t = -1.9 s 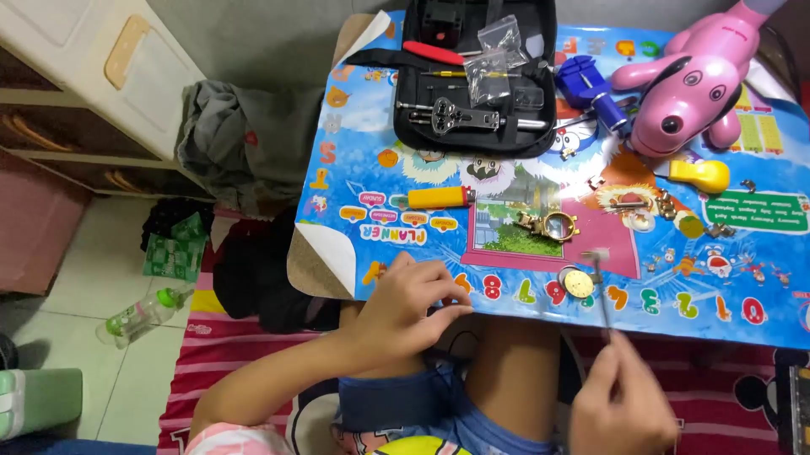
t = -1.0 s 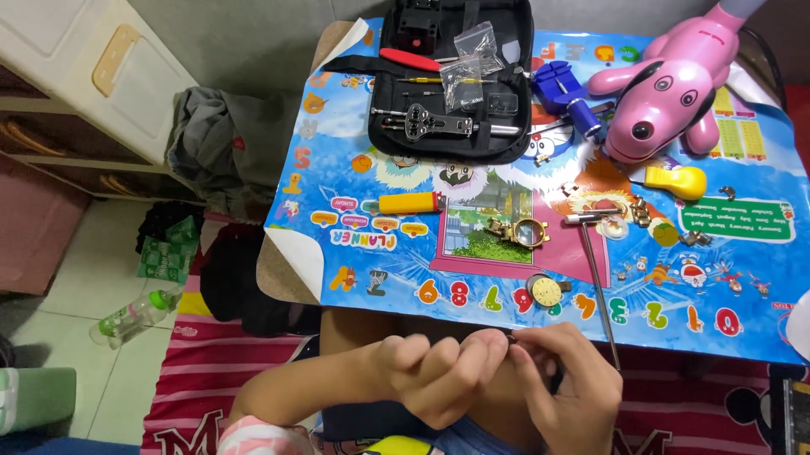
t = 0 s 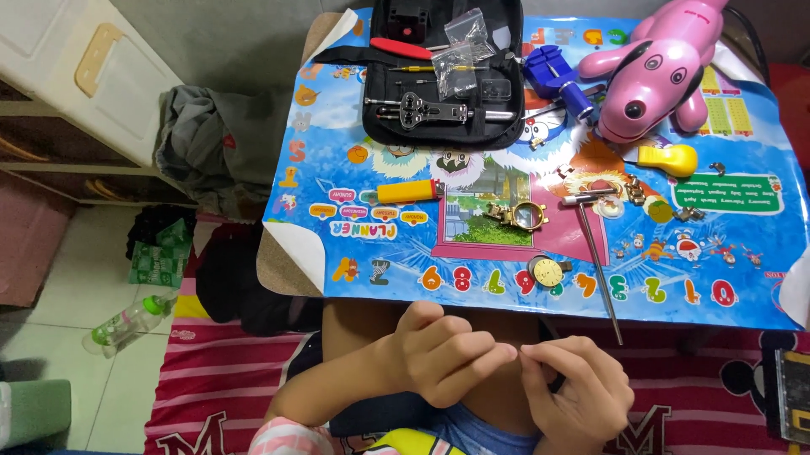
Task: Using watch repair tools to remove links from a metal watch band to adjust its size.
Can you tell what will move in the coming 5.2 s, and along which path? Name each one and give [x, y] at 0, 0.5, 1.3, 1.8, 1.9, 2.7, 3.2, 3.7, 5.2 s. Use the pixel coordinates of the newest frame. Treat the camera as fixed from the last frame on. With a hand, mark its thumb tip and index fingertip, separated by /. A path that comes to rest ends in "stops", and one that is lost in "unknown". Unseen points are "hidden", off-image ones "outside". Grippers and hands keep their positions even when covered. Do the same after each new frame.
tiny watch band link with pin: [519, 351] [516, 353] [511, 357] [510, 369] [510, 368] [511, 377] hidden hidden hidden
left hand: [503, 346]/[509, 343] [491, 346]/[501, 336] [494, 352]/[503, 348] [489, 372]/[504, 362] [486, 377]/[503, 362] [486, 392]/[506, 371] [484, 378]/[499, 370] [494, 371]/[497, 362] [498, 367]/[498, 369]
right hand: [523, 350]/[535, 350] [514, 346]/[517, 353] [512, 363]/[521, 358] [515, 370]/[522, 372] [514, 369]/[522, 372] [511, 373]/[526, 385] [511, 372]/[520, 379] [504, 384]/[513, 381] [503, 405]/[520, 389]

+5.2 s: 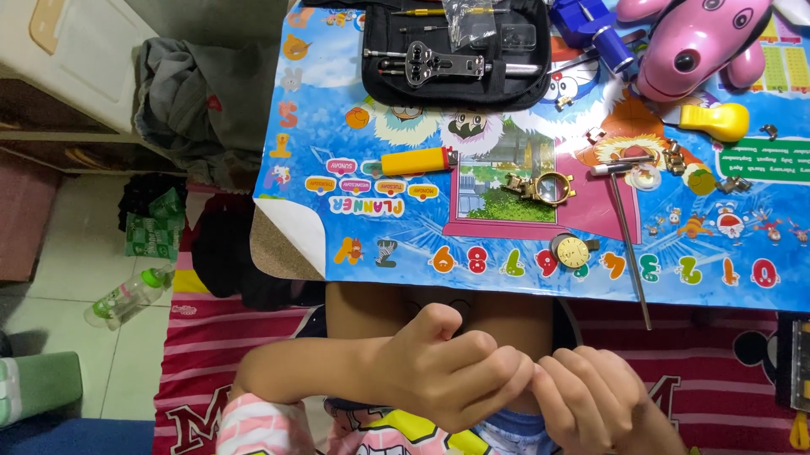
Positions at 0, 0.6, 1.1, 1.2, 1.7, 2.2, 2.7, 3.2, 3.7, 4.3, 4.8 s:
tiny watch band link with pin: hidden [539, 360] [532, 359] [529, 360] [518, 350] hidden hidden hidden hidden hidden hidden
left hand: [524, 356]/[524, 359] [519, 357]/[523, 356] [513, 353]/[524, 356] [512, 354]/[521, 356] [501, 354]/[507, 345] [501, 346]/[503, 349] [502, 377]/[504, 369] [503, 392]/[513, 385] [498, 385]/[504, 382] [518, 364]/[528, 355] [510, 388]/[525, 370]
right hand: [520, 387]/[539, 371] [555, 366]/[556, 353] [535, 373]/[545, 360] [534, 375]/[541, 358] [528, 360]/[534, 352] [524, 357]/[530, 356] [521, 362]/[526, 363] [525, 377]/[533, 382] [516, 385]/[523, 390] [539, 371]/[542, 362] [532, 364]/[545, 372]

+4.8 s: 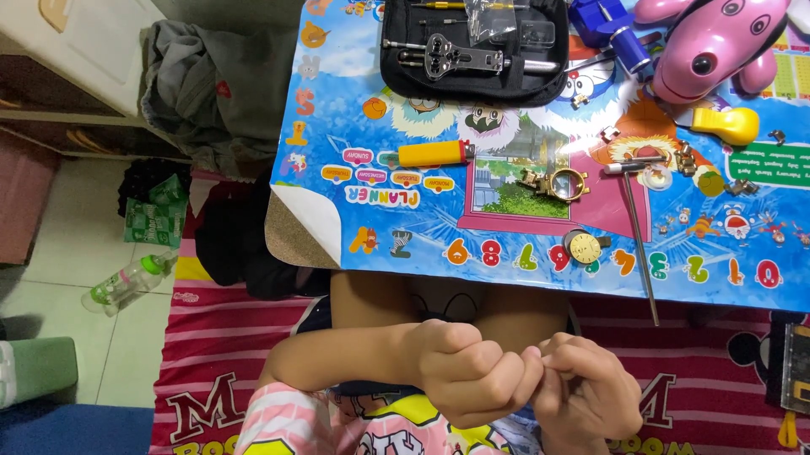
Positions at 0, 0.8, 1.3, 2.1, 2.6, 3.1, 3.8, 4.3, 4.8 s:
left hand: [529, 373]/[542, 356] [519, 365]/[527, 364] [516, 348]/[524, 347] [515, 346]/[527, 343] [506, 349]/[512, 356] [506, 355]/[516, 357] [515, 353]/[526, 353] [512, 357]/[517, 359] [516, 363]/[516, 368]
right hand: [542, 352]/[557, 359] [542, 373]/[547, 364] [531, 358]/[548, 350] [542, 343]/[551, 343] [518, 353]/[533, 355] [534, 345]/[542, 352] [550, 355]/[551, 355] [531, 350]/[546, 359] [529, 370]/[549, 368]

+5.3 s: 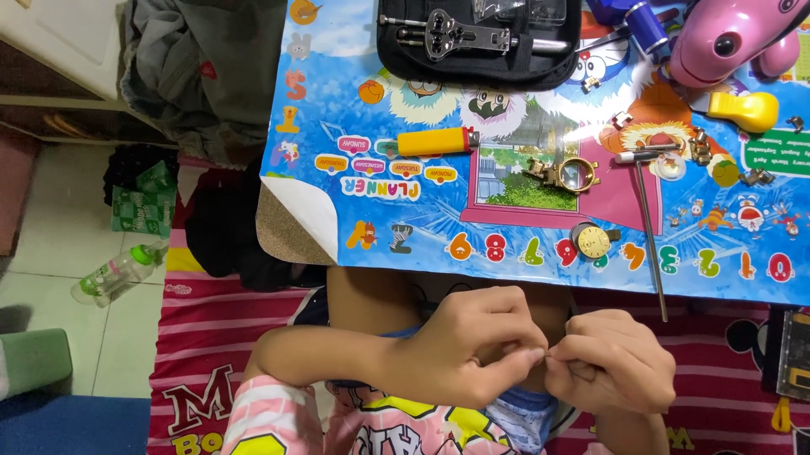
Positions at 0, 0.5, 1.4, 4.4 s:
left hand: [529, 358]/[535, 362] [538, 371]/[552, 360] [540, 369]/[551, 366] [469, 388]/[487, 394]
right hand: [546, 344]/[559, 355] [561, 372]/[565, 355] [557, 363]/[566, 362] [672, 367]/[662, 333]

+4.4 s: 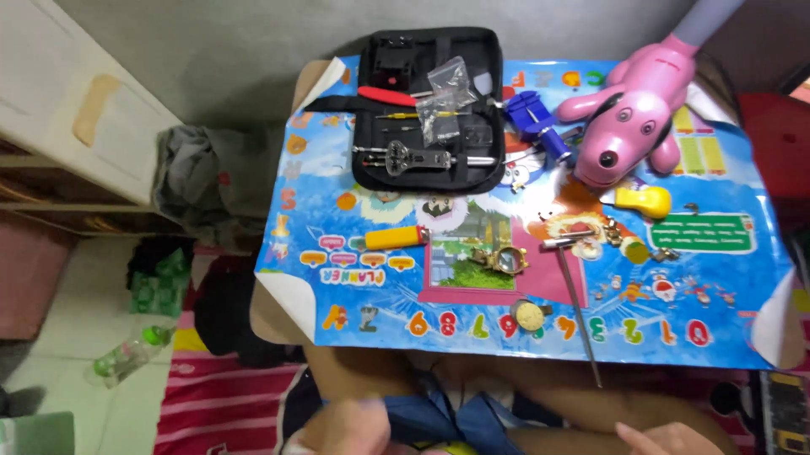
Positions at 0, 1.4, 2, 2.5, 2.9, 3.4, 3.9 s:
yellow lighter: [396, 238] [396, 238] [396, 238] [376, 235] stops
left hand: outside [484, 249]/[490, 242] [482, 258]/[488, 240] [475, 244]/[478, 236] [472, 259]/[475, 251] [477, 252]/[480, 248] [477, 259]/[482, 239]
right hand: [648, 436]/[633, 400] [510, 257]/[496, 240] [505, 255]/[491, 249] [499, 259]/[487, 248] [497, 261]/[487, 249] [497, 261]/[487, 250] [493, 256]/[486, 250]

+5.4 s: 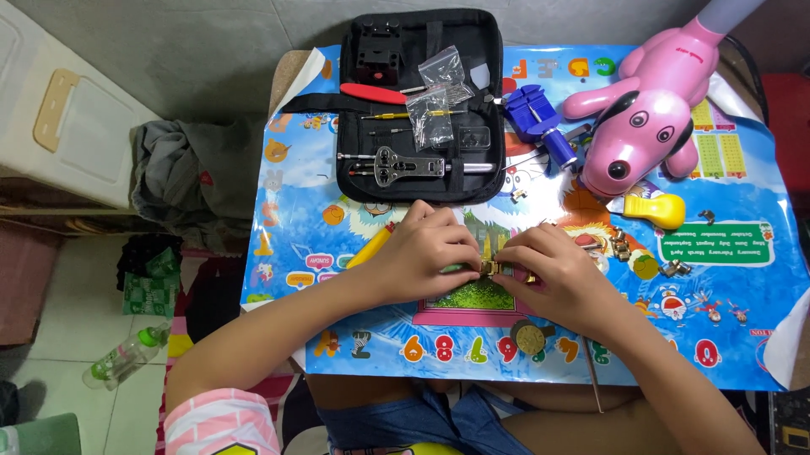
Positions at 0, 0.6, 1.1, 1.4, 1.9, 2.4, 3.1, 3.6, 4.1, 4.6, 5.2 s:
gold watch case with metal band: [500, 269] [503, 270] [506, 271] [504, 270] [503, 267] [511, 269] [513, 266] [512, 265] [518, 264] [514, 264] [521, 269]
thin metal pin punch: hidden hidden hidden hidden hidden hidden hidden hidden [577, 228] [586, 230] [566, 203]
left hand: [479, 272]/[477, 268] [482, 274]/[484, 259] [482, 273]/[481, 263] [482, 271]/[480, 258] [476, 277]/[479, 268] [474, 278]/[484, 267] [476, 279]/[486, 267] [475, 271]/[484, 265] [486, 275]/[491, 264] [482, 280]/[488, 269] [494, 292]/[498, 281]
right hand: [501, 275]/[495, 257] [502, 278]/[495, 257] [505, 280]/[495, 259] [502, 281]/[495, 258] [505, 274]/[496, 253] [602, 225]/[595, 209] [621, 229]/[614, 216] [617, 261]/[609, 245] [593, 247]/[589, 239] [588, 241]/[584, 227] [572, 225]/[569, 225]

